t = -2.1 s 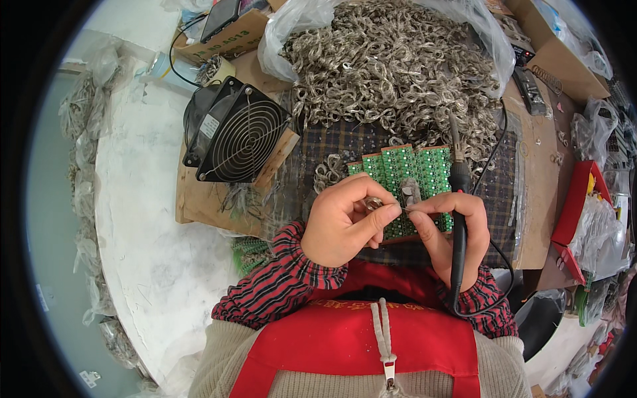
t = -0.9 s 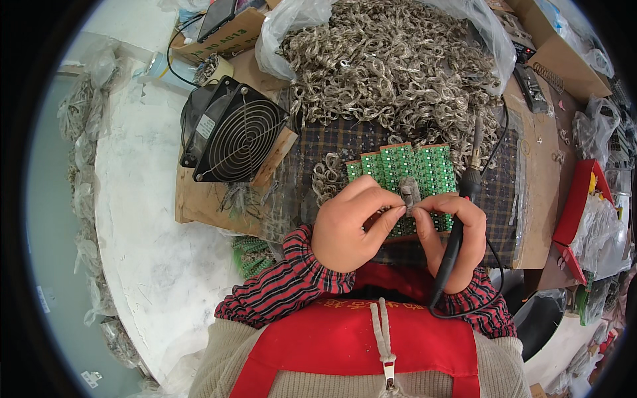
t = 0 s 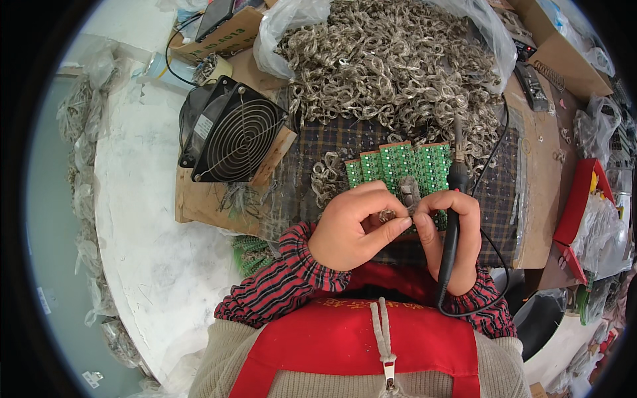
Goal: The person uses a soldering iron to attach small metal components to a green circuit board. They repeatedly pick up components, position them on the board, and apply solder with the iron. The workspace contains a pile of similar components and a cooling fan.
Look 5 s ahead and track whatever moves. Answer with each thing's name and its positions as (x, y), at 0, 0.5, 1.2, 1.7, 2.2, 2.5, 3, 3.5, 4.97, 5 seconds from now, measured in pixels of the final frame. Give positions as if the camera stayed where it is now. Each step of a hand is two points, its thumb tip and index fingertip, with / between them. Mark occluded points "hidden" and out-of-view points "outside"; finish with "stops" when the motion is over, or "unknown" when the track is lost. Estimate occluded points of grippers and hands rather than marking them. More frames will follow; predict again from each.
black soldering iron: (455, 207) (472, 207) (419, 289) (423, 289) (420, 287) (419, 287) (425, 281) (442, 262) (470, 103) (465, 109)
small coiled silver wire bundle: (387, 215) (382, 198) (342, 239) (342, 240) (342, 240) (343, 241) hidden hidden hidden hidden
left hand: (405, 222)/(398, 219) (392, 203)/(381, 198) (351, 238)/(347, 238) (351, 239)/(345, 239) (351, 241)/(345, 241) (353, 241)/(346, 241) (352, 241)/(346, 241) (356, 232)/(349, 227) (410, 93)/(413, 106) (410, 93)/(413, 105)
right hand: (418, 214)/(436, 200) (439, 211)/(453, 196) (398, 283)/(395, 279) (400, 284)/(398, 279) (399, 281)/(395, 276) (398, 282)/(395, 277) (406, 279)/(404, 274) (425, 270)/(423, 259) (436, 115)/(454, 80) (430, 115)/(445, 77)

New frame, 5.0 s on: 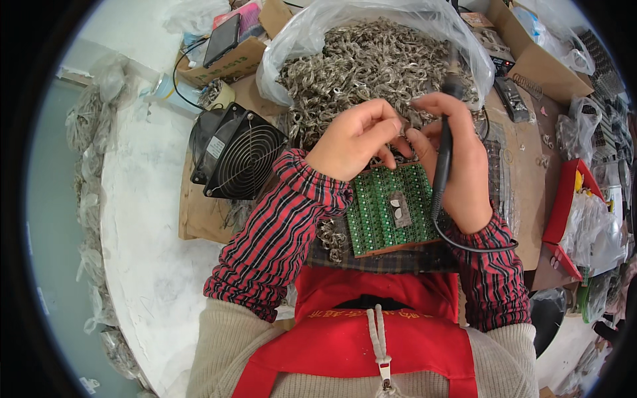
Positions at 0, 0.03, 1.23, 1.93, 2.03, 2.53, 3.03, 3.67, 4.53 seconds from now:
black soldering iron: (448, 121) (443, 127) (475, 125) (468, 179) (467, 181) (465, 190) (459, 203) (455, 206) (417, 300)
small coiled silver wire bundle: (404, 129) (401, 129) (399, 125) (378, 189) (380, 190) (379, 195) (389, 213) (377, 217) (339, 240)
left hand: (395, 117)/(399, 128) (395, 117)/(398, 128) (397, 122)/(393, 111) (398, 194)/(394, 192) (396, 195)/(390, 195) (399, 198)/(390, 197) (395, 206)/(389, 206) (393, 215)/(385, 212) (350, 257)/(346, 254)
right hand: (419, 135)/(432, 103) (413, 135)/(425, 101) (434, 120)/(457, 100) (422, 181)/(441, 169) (424, 184)/(444, 171) (414, 195)/(438, 180) (413, 211)/(437, 196) (422, 207)/(432, 189) (397, 296)/(394, 293)

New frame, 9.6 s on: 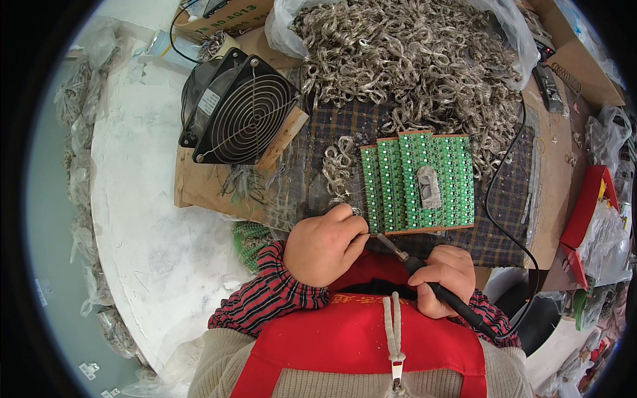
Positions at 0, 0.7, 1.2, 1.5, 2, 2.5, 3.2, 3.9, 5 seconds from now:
black soldering iron: (438, 289) (473, 249) (494, 202) (490, 116) (520, 123) (516, 143) (504, 157) (507, 178) (519, 191)
small coiled silver wire bundle: hidden hidden (370, 86) (439, 106) (458, 101) (460, 103) (440, 142) (436, 158) (440, 176)
left hand: (364, 238)/(358, 234) (370, 142)/(361, 135) (387, 92)/(384, 93) (430, 101)/(432, 99) (450, 114)/(457, 100) (454, 108)/(453, 100) (435, 151)/(434, 132) (432, 177)/(432, 165) (417, 182)/(409, 178)
right hand: (414, 284)/(415, 279) (458, 261)/(461, 245) (475, 212)/(480, 185) (442, 117)/(467, 89) (478, 108)/(503, 96) (465, 123)/(488, 113) (450, 159)/(481, 131) (449, 173)/(483, 169) (461, 187)/(498, 180)

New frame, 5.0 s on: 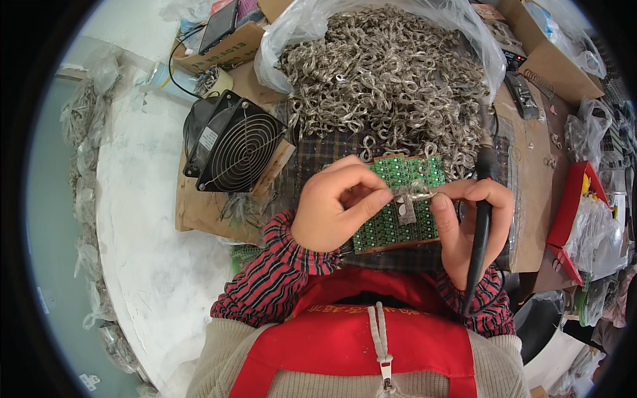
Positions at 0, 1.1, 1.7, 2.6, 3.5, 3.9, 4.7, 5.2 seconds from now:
black soldering iron: (485, 199) (453, 201) (464, 196) (458, 213) (399, 232) (404, 231) (399, 226) (425, 227)
small coiled silver wire bundle: (410, 194) (389, 202) (376, 205) (369, 204) (335, 175) (336, 175) (338, 174) hidden
left hand: (391, 201)/(384, 198) (396, 207)/(393, 199) (400, 214)/(396, 210) (386, 211)/(375, 211) (353, 175)/(347, 175) (355, 176)/(348, 173) (352, 179)/(345, 176) (343, 166)/(339, 162)
right hand: (431, 202)/(462, 191) (400, 213)/(427, 190) (426, 197)/(443, 183) (418, 218)/(435, 205) (386, 235)/(379, 222) (389, 233)/(384, 219) (385, 228)/(381, 214) (407, 236)/(405, 218)

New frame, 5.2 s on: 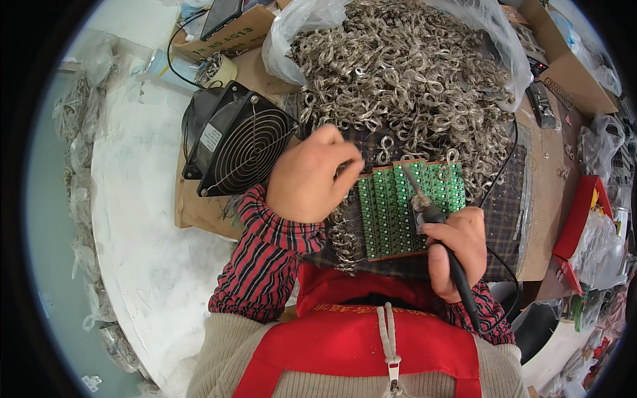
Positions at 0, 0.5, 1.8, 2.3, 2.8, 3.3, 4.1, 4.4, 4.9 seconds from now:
black soldering iron: (444, 239) (493, 214) (499, 205) (505, 207) (482, 211) (473, 206) (465, 218) (473, 221) (467, 223)
small coiled silver wire bundle: hidden (384, 141) (429, 197) (397, 194) (406, 207) (406, 209) (399, 216) (394, 210) (395, 222)
left hand: (359, 168)/(354, 163) (387, 154)/(382, 148) (423, 203)/(432, 194) (415, 199)/(409, 199) (417, 211)/(411, 211) (419, 213)/(414, 214) (415, 224)/(405, 220) (404, 216)/(393, 213) (415, 235)/(404, 233)
right hand: (424, 247)/(424, 229) (462, 218)/(474, 185) (448, 201)/(478, 195) (461, 201)/(490, 185) (440, 212)/(465, 200) (434, 211)/(455, 193) (428, 221)/(446, 211) (434, 220)/(451, 210) (419, 234)/(442, 220)

